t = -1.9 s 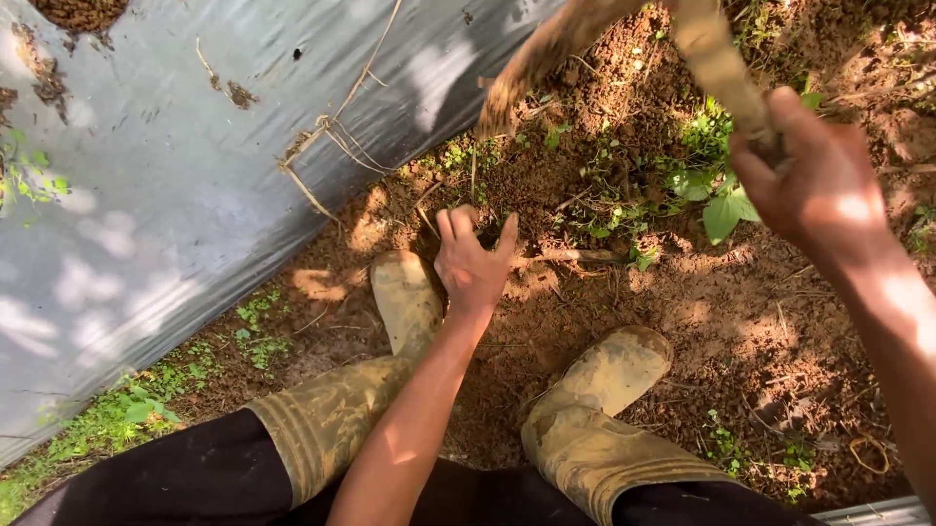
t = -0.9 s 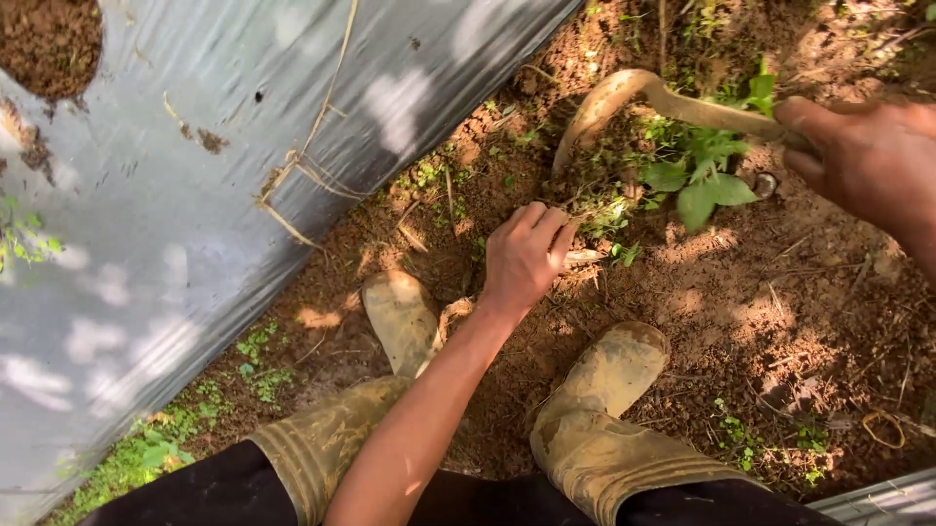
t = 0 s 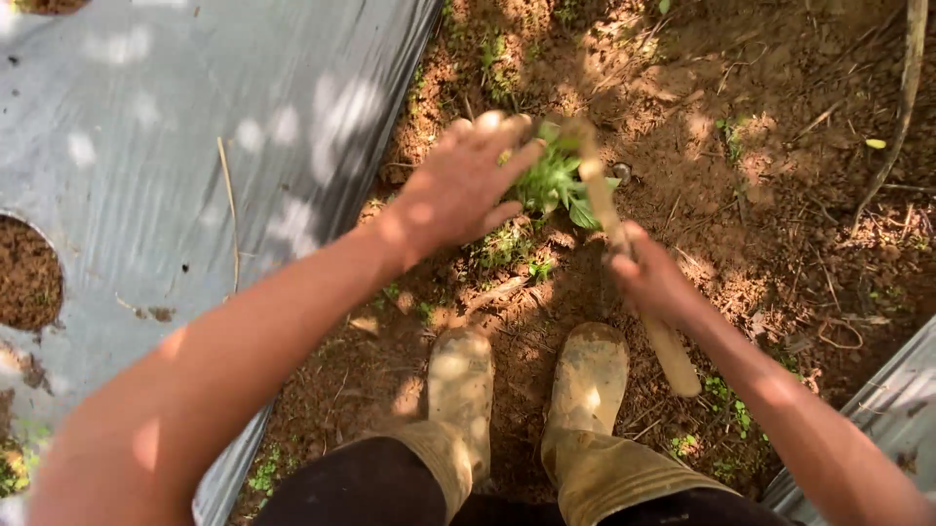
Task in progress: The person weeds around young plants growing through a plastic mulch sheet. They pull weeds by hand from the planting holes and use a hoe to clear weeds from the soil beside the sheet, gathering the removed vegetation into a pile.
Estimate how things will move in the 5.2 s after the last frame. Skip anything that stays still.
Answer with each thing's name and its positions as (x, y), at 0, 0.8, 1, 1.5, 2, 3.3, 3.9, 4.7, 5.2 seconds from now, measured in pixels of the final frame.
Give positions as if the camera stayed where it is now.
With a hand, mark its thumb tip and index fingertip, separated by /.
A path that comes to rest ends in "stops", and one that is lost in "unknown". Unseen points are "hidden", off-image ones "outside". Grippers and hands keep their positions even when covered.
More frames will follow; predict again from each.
wooden-handled curved hoe: (604, 205) (671, 192) (707, 128) (602, 238) (631, 207) (635, 107) (603, 171) (604, 202) (782, 43)
bunch of broad-leaved weeds: (556, 178) (555, 195) (556, 195) (554, 220) (544, 219) (519, 131) (526, 144) (534, 172) (530, 173)
left hand: (514, 204)/(531, 146) (515, 243)/(531, 197) (519, 246)/(535, 189) (494, 271)/(535, 226) (527, 238)/(516, 223) (496, 137)/(477, 127) (491, 158)/(509, 127) (494, 186)/(514, 165) (492, 174)/(499, 160)
right hand: (615, 250)/(615, 234) (670, 239)/(672, 224) (664, 196)/(670, 197) (618, 302)/(628, 273) (646, 272)/(655, 278) (630, 156)/(620, 156) (610, 220)/(609, 203) (618, 259)/(620, 234) (728, 93)/(738, 93)

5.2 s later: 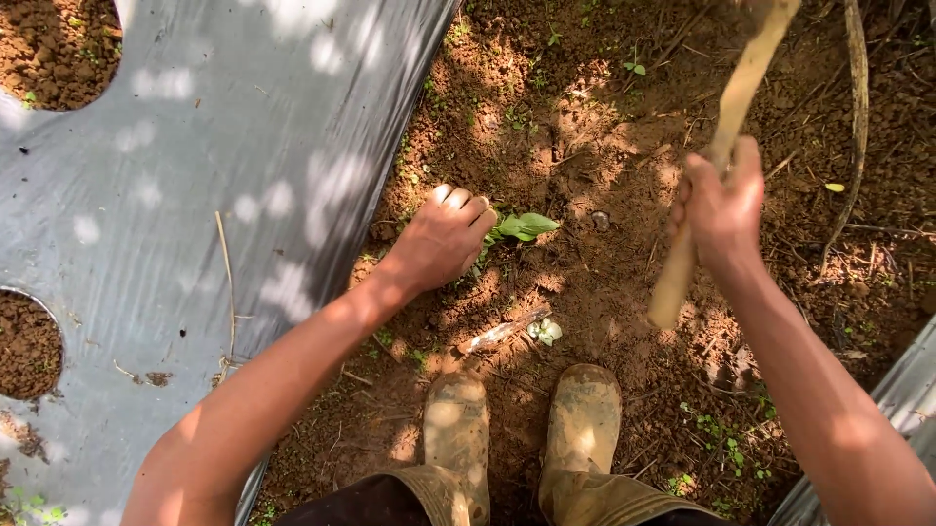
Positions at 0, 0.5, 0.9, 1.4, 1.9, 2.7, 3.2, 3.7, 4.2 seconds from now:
wooden-handled curved hoe: (731, 117) (636, 174) (631, 197) (604, 231) (577, 249) (582, 252) (696, 198) (695, 207) (695, 207)
bunch of broad-leaved weeds: (515, 228) (516, 228) (515, 229) (519, 228) (512, 234) (516, 236) (508, 238) (476, 192) (504, 196)
left hand: (479, 230)/(485, 217) (479, 238)/(495, 219) (487, 239)/(492, 222) (490, 245)/(493, 214) (494, 280)/(506, 217) (452, 283)/(505, 234) (446, 222)/(506, 229) (447, 209)/(460, 189) (475, 212)/(504, 165)
right hand: (689, 159)/(697, 158) (629, 231)/(632, 222) (622, 237)/(624, 233) (609, 282)/(610, 276) (595, 297)/(585, 281) (594, 299)/(590, 289) (673, 252)/(680, 250) (675, 258)/(682, 252) (675, 264)/(678, 245)

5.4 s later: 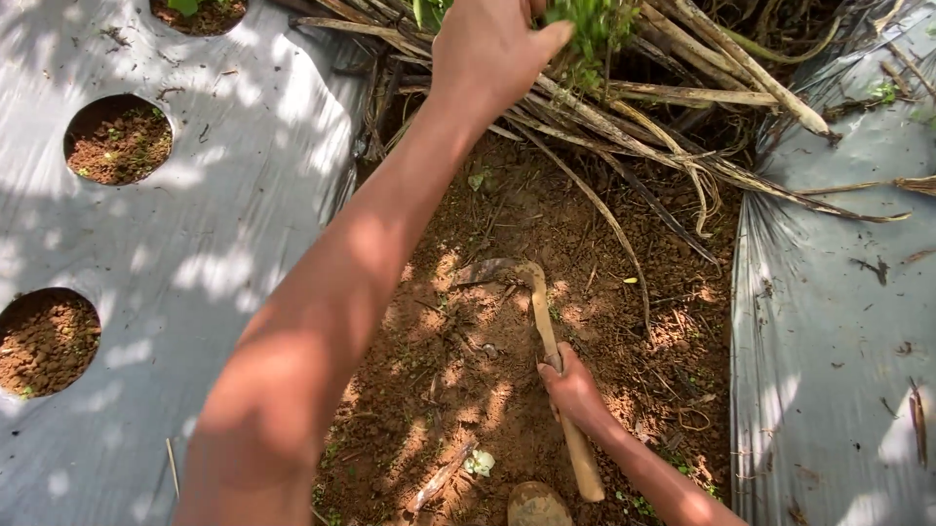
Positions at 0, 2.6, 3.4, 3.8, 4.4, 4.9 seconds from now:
short dry stick: (443, 475) (443, 475) (450, 448) (352, 361) (357, 386) (350, 404)
left hand: (542, 48)/(528, 60) (377, 414)/(385, 407) (428, 447)/(429, 450) (330, 373)/(326, 373) (339, 397)/(355, 376) (306, 383)/(309, 392)

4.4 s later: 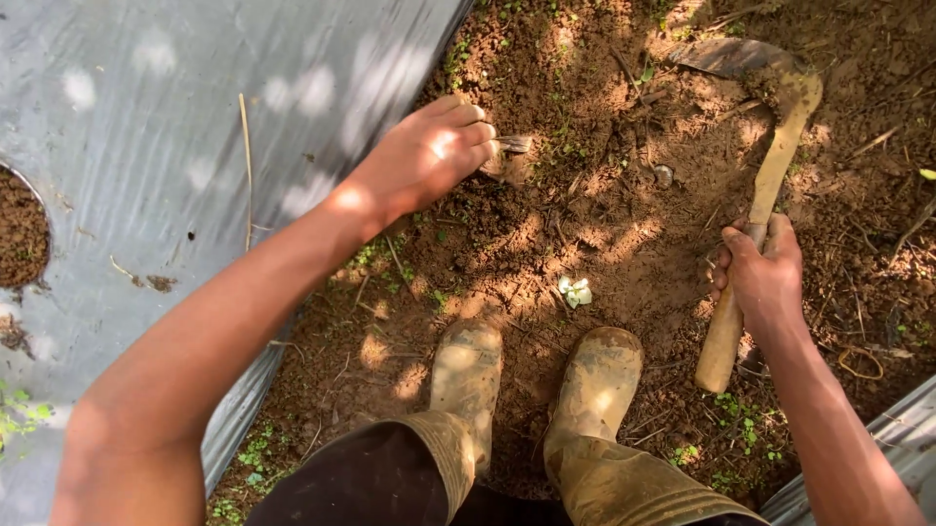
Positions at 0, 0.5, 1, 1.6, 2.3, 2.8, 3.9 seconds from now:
wooden-handled curved hoe: (772, 172) (765, 170) (771, 180) (776, 193) (754, 179) (750, 118) (808, 59)
short dry stick: (502, 145) (479, 163) (488, 190) (610, 154) hidden hidden hidden
left hand: (490, 152)/(495, 129) (423, 107)/(448, 123) (470, 188)/(484, 173) (581, 174)/(609, 153) outside outside outside
right hand: (732, 229)/(742, 229) (726, 229)/(737, 228) (733, 229)/(738, 222) (737, 234)/(741, 229) (717, 226)/(737, 208) (704, 178)/(703, 168) outside

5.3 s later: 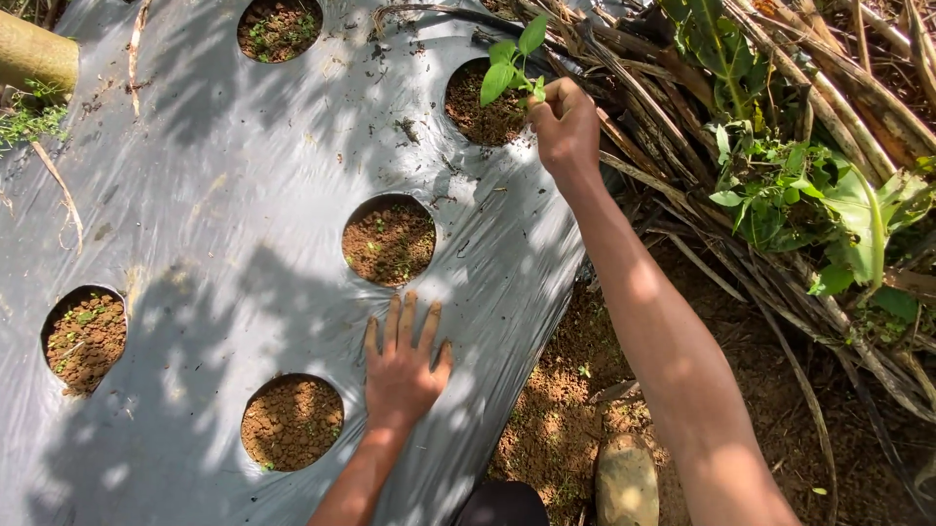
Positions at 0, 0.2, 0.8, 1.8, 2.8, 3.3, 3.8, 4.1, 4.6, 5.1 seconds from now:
wooden-handled curved hoe: (632, 389) (632, 389) (632, 389) (748, 478) outside outside stops
green seedling with oval leaves: (513, 66) (545, 64) (747, 115) (747, 115) hidden hidden hidden hidden hidden hidden
right hand: (532, 102)/(535, 112) (560, 103)/(562, 113) (933, 233)/outside (748, 520)/(748, 522) outside outside outside outside outside outside

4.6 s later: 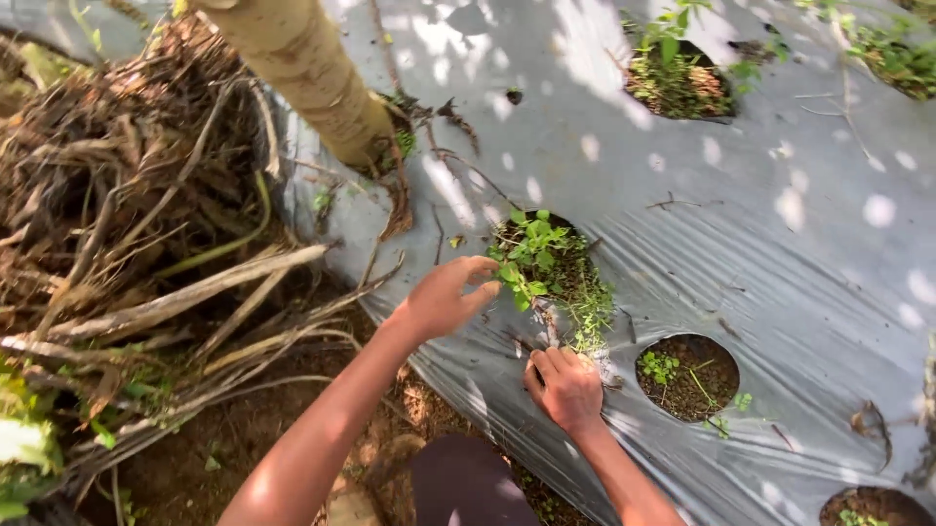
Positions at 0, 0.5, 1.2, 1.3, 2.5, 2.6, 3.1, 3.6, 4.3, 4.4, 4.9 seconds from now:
tuft of fine-leaved weeds: (589, 310) (589, 310) (594, 323) (607, 315) (611, 292) (624, 283) (617, 295) (623, 299) stops
branching leafy weed: (529, 256) (529, 256) (529, 256) (529, 256) (529, 256) (529, 256) (529, 256) (506, 256) (511, 294) (509, 295) (512, 306)
left hand: (501, 283)/(500, 265) (513, 211)/(516, 198) (512, 243)/(513, 205) (514, 257)/(514, 211) (499, 254)/(514, 209) (498, 254)/(514, 209) (542, 237)/(526, 207) (572, 261)/(578, 252) (544, 249)/(547, 251) (537, 255)/(539, 258) (551, 276)/(536, 233)
right hand: (531, 356)/(536, 358) (532, 364)/(538, 365) (559, 379)/(575, 395) (593, 372)/(626, 364) (612, 300)/(601, 306) (630, 290)/(619, 294) (607, 306)/(614, 292) (612, 310)/(615, 301) stops

